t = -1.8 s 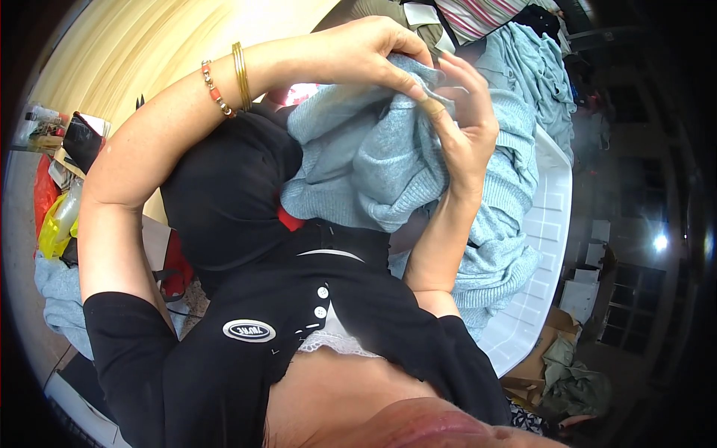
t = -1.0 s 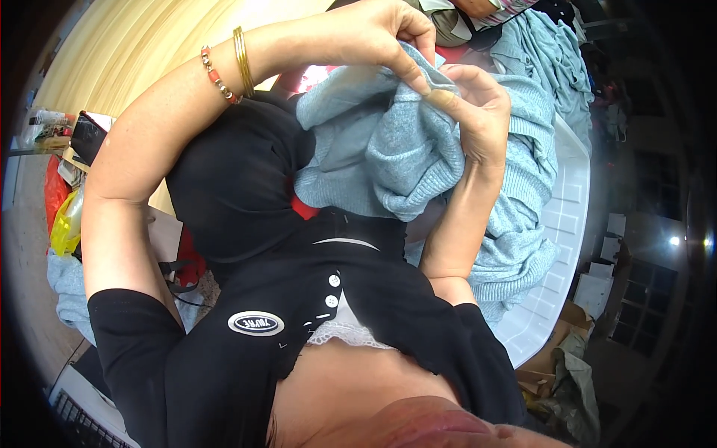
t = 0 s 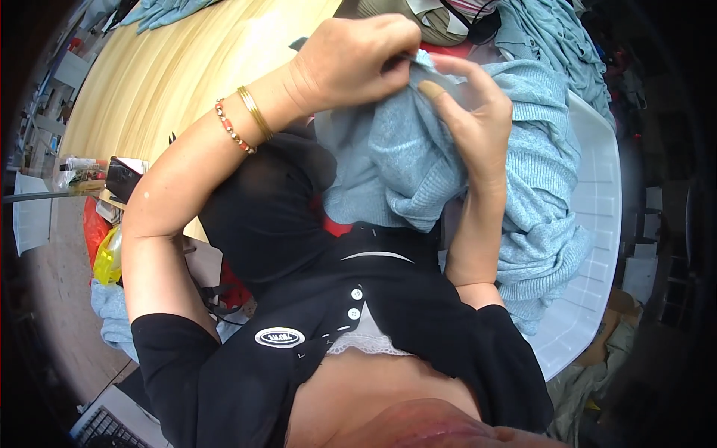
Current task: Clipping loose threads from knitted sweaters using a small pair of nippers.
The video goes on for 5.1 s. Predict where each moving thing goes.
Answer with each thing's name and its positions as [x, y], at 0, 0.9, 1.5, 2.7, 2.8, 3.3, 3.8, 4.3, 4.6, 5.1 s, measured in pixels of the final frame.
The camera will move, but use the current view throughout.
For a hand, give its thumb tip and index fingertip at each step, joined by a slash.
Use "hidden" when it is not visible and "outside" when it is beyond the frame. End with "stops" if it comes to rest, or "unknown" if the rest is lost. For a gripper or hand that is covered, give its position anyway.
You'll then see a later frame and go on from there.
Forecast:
light blue knitted cardigan: [392, 157] [407, 135] [386, 156] [387, 147] [388, 148] [388, 157] [395, 156] [403, 156] [407, 162] [385, 151]
left hand: [401, 60]/[407, 47] [357, 47]/[352, 52] [396, 61]/[393, 63] [415, 79]/[411, 67] [414, 78]/[412, 65] [408, 96]/[407, 81] [406, 96]/[405, 81] [414, 87]/[412, 74] [414, 92]/[409, 80] [387, 68]/[388, 64]
right hand: [432, 87]/[436, 72] [531, 96]/[536, 88] [413, 124]/[405, 113] [418, 92]/[428, 79] [417, 94]/[427, 81] [414, 102]/[423, 83] [415, 103]/[426, 89] [428, 94]/[439, 80] [430, 98]/[443, 86] [408, 144]/[409, 131]

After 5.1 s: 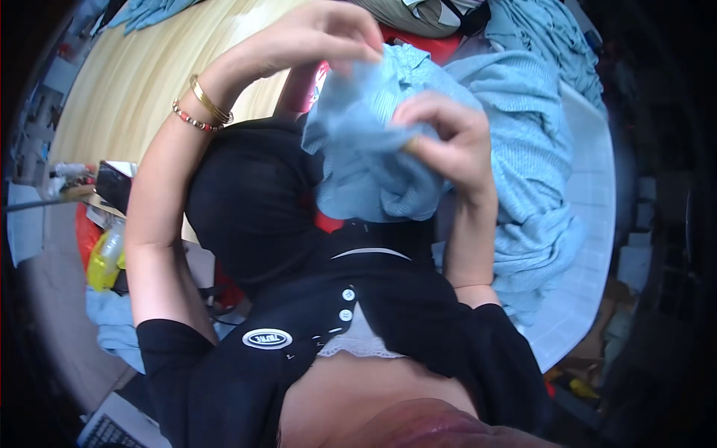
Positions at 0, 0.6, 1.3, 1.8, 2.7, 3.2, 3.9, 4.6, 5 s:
light blue knitted cardigan: [375, 146] [361, 145] [198, 112] [198, 94] stops
left hand: [379, 62]/[379, 58] [405, 44]/[405, 39] [63, 69]/[73, 62] [67, 82]/[67, 82] [160, 176]/[156, 157] [207, 141]/[200, 123] [162, 83]/[146, 88] [158, 81]/[138, 87] [151, 94]/[129, 92]
right hand: [400, 140]/[402, 126] [400, 356]/[387, 355] [353, 232]/[339, 216] [534, 142]/[543, 116] [584, 113]/[583, 105] [551, 140]/[550, 134] [544, 135]/[544, 134] [541, 135]/[542, 134] [499, 95]/[501, 87]

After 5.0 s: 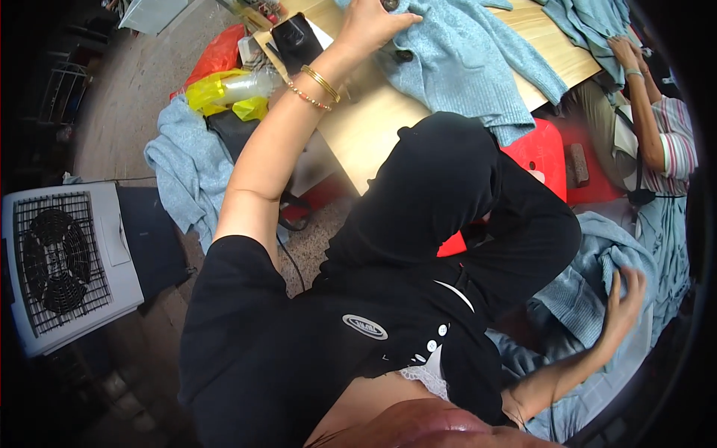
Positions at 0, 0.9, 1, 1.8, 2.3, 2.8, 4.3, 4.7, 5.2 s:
light blue knitted cardigan: [459, 56] [459, 56] [459, 56] [459, 56] [459, 56] [443, 58] [455, 49] stops
small metal thread nippers: [346, 86] [346, 86] [340, 75] [396, 57] [425, 20] [417, 43] [398, 69] [332, 69] hidden
left hand: [412, 13]/outside [359, 83]/[344, 70] [357, 83]/[343, 70] [415, 72]/[407, 53] [401, 57]/[397, 44] [399, 47]/[381, 34] [361, 63]/[347, 48] [310, 82]/[305, 74] [460, 27]/[457, 9]
right hand: [620, 275]/[626, 271] [554, 188]/[561, 183] [552, 188]/[559, 184] [433, 76]/[424, 68] [457, 27]/[442, 34] [433, 55]/[429, 34] [413, 76]/[398, 53] [408, 82]/[388, 50] [553, 255]/[562, 229]

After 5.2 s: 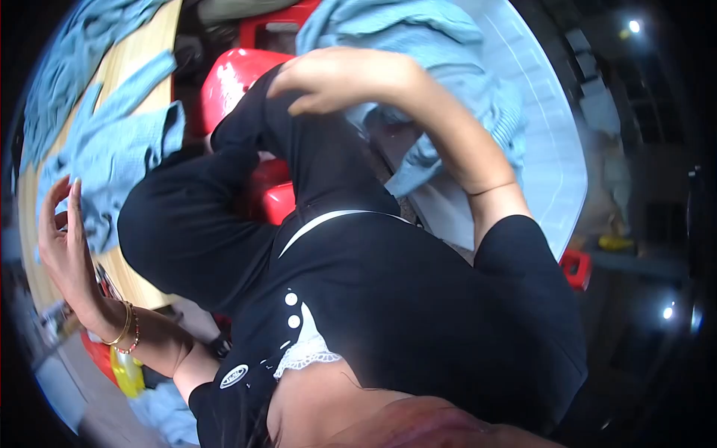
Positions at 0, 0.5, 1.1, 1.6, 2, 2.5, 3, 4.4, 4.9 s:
light blue knitted cardigan: [470, 112] [466, 127] [549, 123] [339, 152] [321, 149] [315, 140] [348, 119] [265, 145] [234, 152]
left hand: [69, 198]/[61, 190] [162, 103]/[142, 90] [345, 25]/outside [189, 105]/[190, 84] [187, 84]/[184, 77] [198, 57]/[212, 45] [251, 128]/[237, 133] unknown
right hand: [297, 109]/[276, 91] [502, 96]/[505, 90] [627, 90]/[611, 67] [407, 14]/[363, 2] [353, 68]/[339, 48] [407, 61]/[408, 60] outside [412, 68]/[401, 67] [408, 86]/[402, 69]

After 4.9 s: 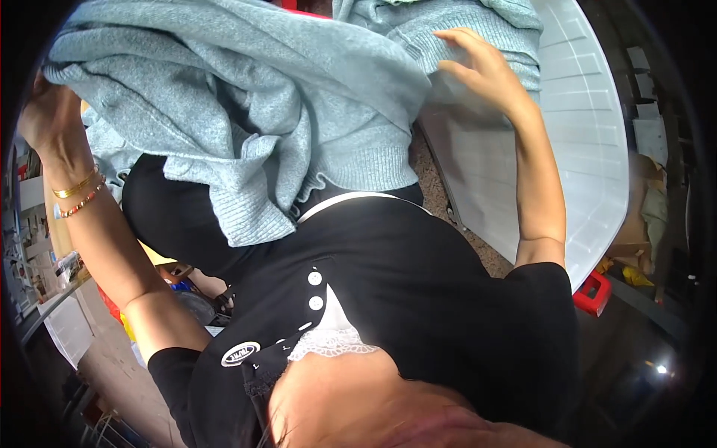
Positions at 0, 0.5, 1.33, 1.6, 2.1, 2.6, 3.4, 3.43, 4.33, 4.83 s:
light blue knitted cardigan: [269, 106] [275, 103] [332, 112] [291, 124] [229, 113] [229, 102] [281, 97] [284, 96] [275, 108] [282, 114]
right hand: [462, 72]/[458, 52] [422, 130]/[423, 109] [459, 31]/[476, 20] [365, 35]/[359, 26] [291, 11]/outside outside [253, 15]/[242, 3] [253, 15]/[243, 3] [256, 12]/outside [261, 19]/outside

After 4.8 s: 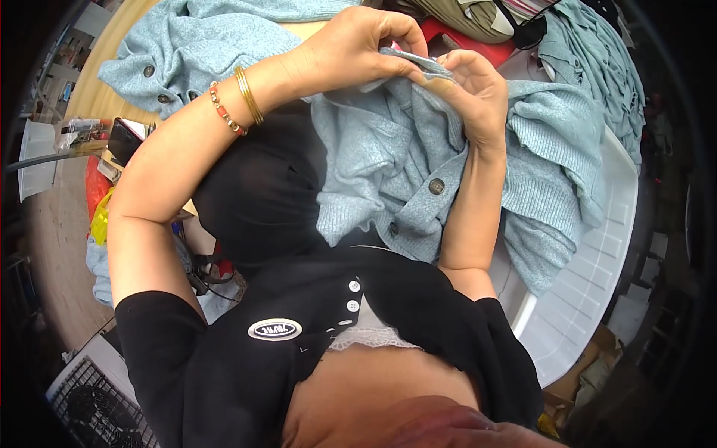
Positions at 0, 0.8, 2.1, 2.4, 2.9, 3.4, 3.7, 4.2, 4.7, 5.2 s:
light blue knitted cardigan: [392, 168] [395, 167] [416, 154] [435, 161] [436, 153] [431, 156] [438, 144] [423, 178] [418, 166] [413, 168]
left hand: [415, 76]/[417, 61] [422, 73]/[414, 64] [456, 49]/[455, 41] [428, 92]/[414, 77] [441, 40]/[424, 41] [412, 54]/[396, 56] [412, 8]/[400, 18] [504, 76]/[497, 78] [486, 69]/[484, 80] [492, 108]/[474, 80]
right hand: [431, 79]/[440, 59] [437, 76]/[443, 59] [492, 129]/[492, 124] [547, 140]/[548, 124] [547, 153]/[554, 141] [540, 159]/[545, 150] [556, 157]/[558, 144] [503, 172]/[496, 145] [493, 102]/[496, 80] [490, 101]/[495, 78]

